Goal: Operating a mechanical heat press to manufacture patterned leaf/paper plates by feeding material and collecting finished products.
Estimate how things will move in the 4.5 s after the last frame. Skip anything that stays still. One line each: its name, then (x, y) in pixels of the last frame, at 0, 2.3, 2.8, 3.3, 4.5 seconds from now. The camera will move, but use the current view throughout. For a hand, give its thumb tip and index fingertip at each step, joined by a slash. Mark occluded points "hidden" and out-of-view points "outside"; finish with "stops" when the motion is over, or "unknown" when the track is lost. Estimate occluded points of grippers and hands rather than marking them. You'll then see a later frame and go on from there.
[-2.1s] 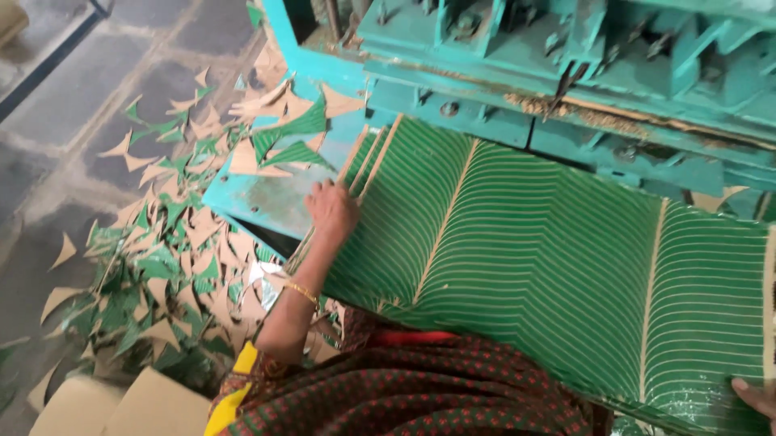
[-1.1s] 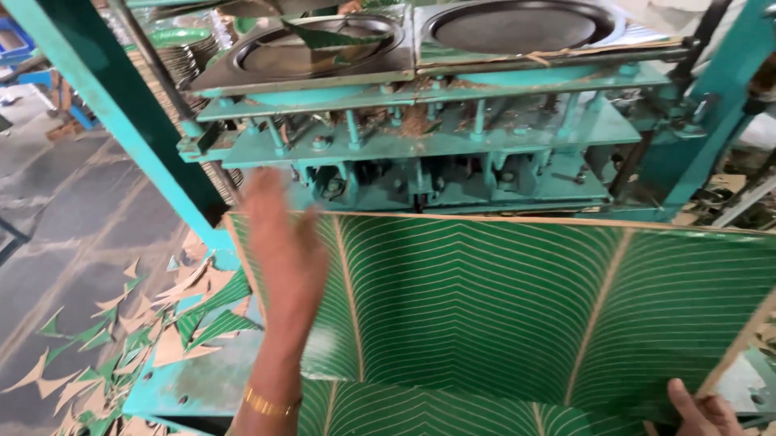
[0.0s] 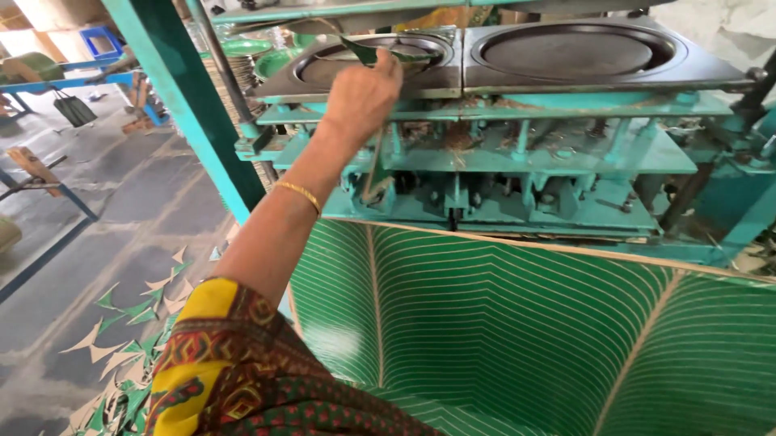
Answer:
green leaf-patterned sheet: (497, 339) (486, 280) (490, 174) (510, 60) (481, 61)
left hand: (378, 84)/(385, 56) (261, 359)/(252, 327) (177, 226)/(191, 202) (261, 62)/(263, 71) (237, 78)/(241, 82)

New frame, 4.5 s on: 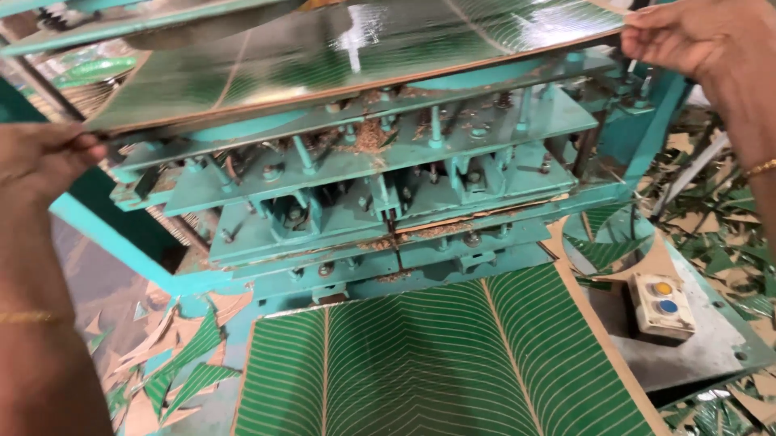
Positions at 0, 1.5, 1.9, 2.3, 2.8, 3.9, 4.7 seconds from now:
left hand: (69, 125)/(77, 129) (164, 213)/(134, 199) (353, 353)/(325, 325) (353, 342)/(324, 320) (355, 344)/(322, 323) (358, 344)/(323, 325) (447, 221)/(448, 215)
right hand: (636, 17)/(633, 21) (655, 125)/(645, 128) (643, 305)/(670, 289) (637, 311)/(656, 289) (641, 312)/(666, 300) (633, 309)/(663, 297) (607, 401)/(626, 402)

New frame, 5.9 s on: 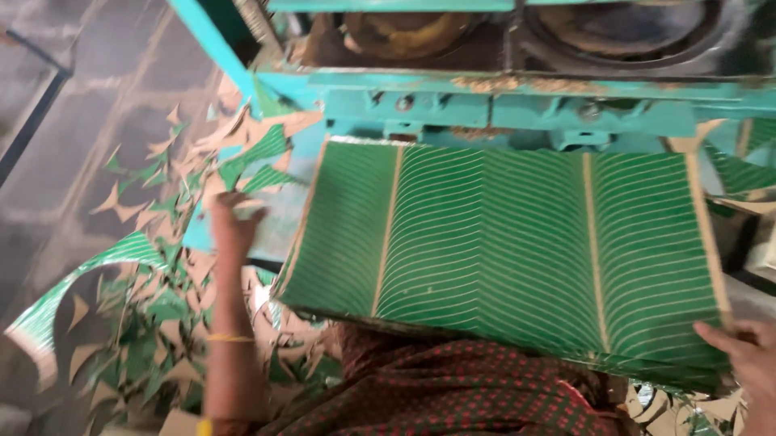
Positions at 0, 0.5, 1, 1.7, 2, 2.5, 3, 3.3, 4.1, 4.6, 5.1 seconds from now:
green leaf-patterned sheet: (487, 252) (511, 258) (516, 245) (515, 214) (529, 186) (525, 93) (517, 60) (514, 62) (515, 47) (516, 72) (500, 152)
left hand: (258, 210)/(237, 196) (315, 227)/(301, 224) (312, 213)/(308, 210) (324, 255)/(307, 240) (320, 246)/(321, 185) (293, 111)/(309, 106) (313, 77)/(310, 72) (312, 80)/(305, 70) (303, 62)/(298, 62) (303, 82)/(296, 79) (225, 206)/(226, 205)

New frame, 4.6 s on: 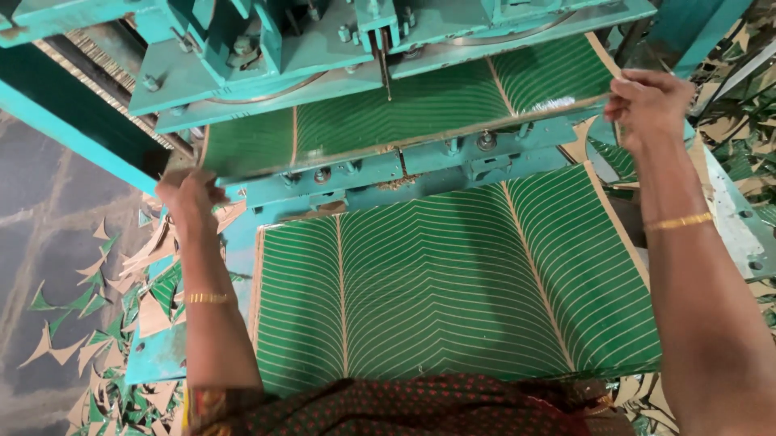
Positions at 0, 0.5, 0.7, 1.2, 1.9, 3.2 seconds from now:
green leaf-patterned sheet: (406, 111) (406, 196) (396, 164) (397, 103) (397, 103) (391, 106)
left hand: (205, 173)/(198, 171) (144, 332)/(145, 331) (162, 287)/(159, 277) (208, 175)/(204, 169) (204, 165)/(204, 163) (336, 280)/(301, 255)
right hand: (620, 79)/(622, 77) (734, 195)/(720, 192) (683, 170)/(678, 165) (610, 72)/(614, 76) (611, 64)/(608, 72) (651, 227)/(689, 216)

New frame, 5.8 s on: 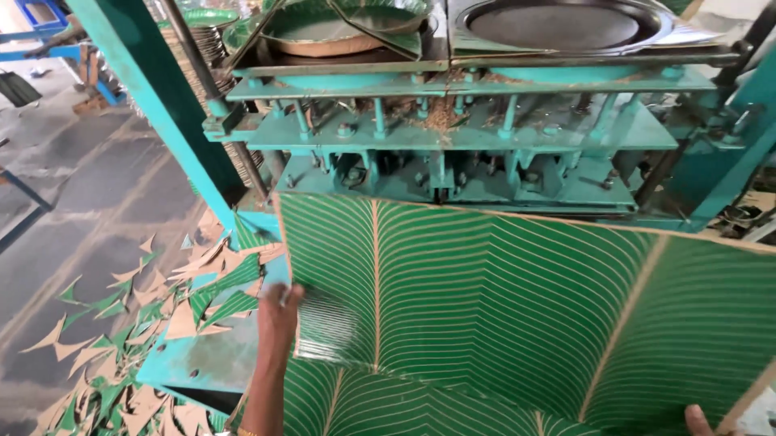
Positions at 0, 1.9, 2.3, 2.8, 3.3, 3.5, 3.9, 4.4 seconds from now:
green leaf-patterned sheet: (487, 305) (479, 311) (479, 295) (406, 230) (394, 93) (406, 35) (449, 52) (466, 43)
sheet trim with round cutout: (570, 46) (40, 360) hidden hidden hidden hidden hidden hidden
left hand: (297, 286)/(282, 281) (212, 299)/(202, 279) (296, 352)/(285, 332) (157, 365)/(127, 323) unknown

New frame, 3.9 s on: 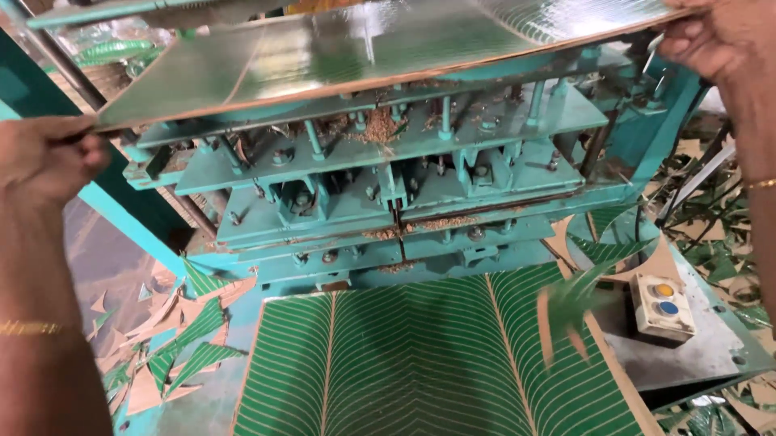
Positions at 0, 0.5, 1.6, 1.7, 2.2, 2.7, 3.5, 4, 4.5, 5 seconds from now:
green leaf-patterned sheet: (376, 42) (395, 29) hidden hidden hidden hidden hidden hidden hidden hidden
green and tan pointed scrap: (567, 309) (567, 309) (567, 309) (567, 309) (567, 309) (567, 309) (567, 309) (567, 309) (546, 406) outside
left hand: (72, 115)/(82, 124) (115, 81)/(106, 89) (116, 120)/(63, 111) (186, 201)/(158, 181) (351, 339)/(323, 314) (351, 335)/(324, 312) (356, 339)/(328, 319) (359, 337)/(331, 316) (413, 304)/(384, 266) (489, 201)/(476, 153)
right hand: outside/(699, 11) (685, 3)/(690, 22) (663, 72)/(653, 80) (679, 105)/(668, 111) (648, 304)/(675, 284) (646, 305)/(678, 284) (650, 309)/(679, 294) (653, 306)/(685, 291) (515, 399)/(515, 354) outside/(726, 433)

